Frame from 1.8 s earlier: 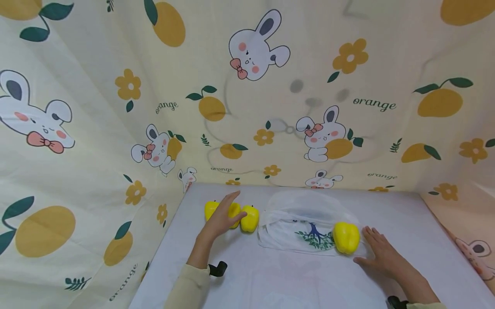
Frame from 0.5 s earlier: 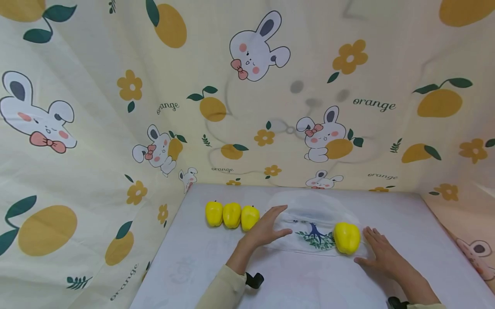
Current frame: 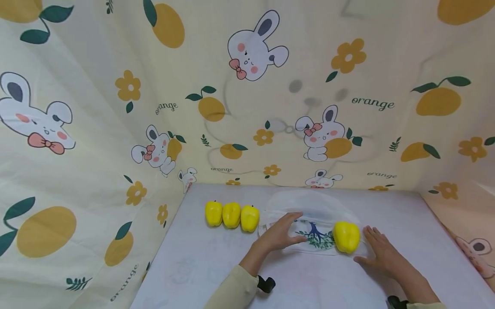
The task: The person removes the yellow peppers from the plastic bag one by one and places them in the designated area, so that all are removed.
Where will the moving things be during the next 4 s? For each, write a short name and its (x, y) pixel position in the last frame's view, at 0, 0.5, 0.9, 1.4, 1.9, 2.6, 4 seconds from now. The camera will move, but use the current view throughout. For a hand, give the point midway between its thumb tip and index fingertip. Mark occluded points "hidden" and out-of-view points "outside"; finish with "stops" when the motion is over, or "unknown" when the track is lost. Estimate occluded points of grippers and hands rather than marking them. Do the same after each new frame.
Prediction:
yellow bell pepper: (346, 237) (346, 237) (346, 237) (346, 237) (347, 237) (347, 236) (315, 219)
left hand: (310, 226) (322, 232) (332, 235) (341, 236) (345, 234) (347, 235) (316, 217)

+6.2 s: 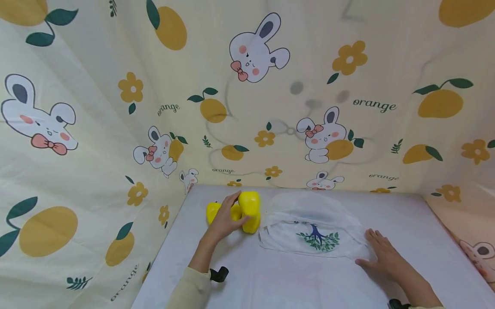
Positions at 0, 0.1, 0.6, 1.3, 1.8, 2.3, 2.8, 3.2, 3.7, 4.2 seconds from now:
yellow bell pepper: (249, 203) (245, 203) (228, 200) (209, 199) (198, 202) (195, 206) (194, 212) stops
left hand: (250, 204) (246, 204) (228, 201) (210, 200) (199, 202) (195, 207) stops

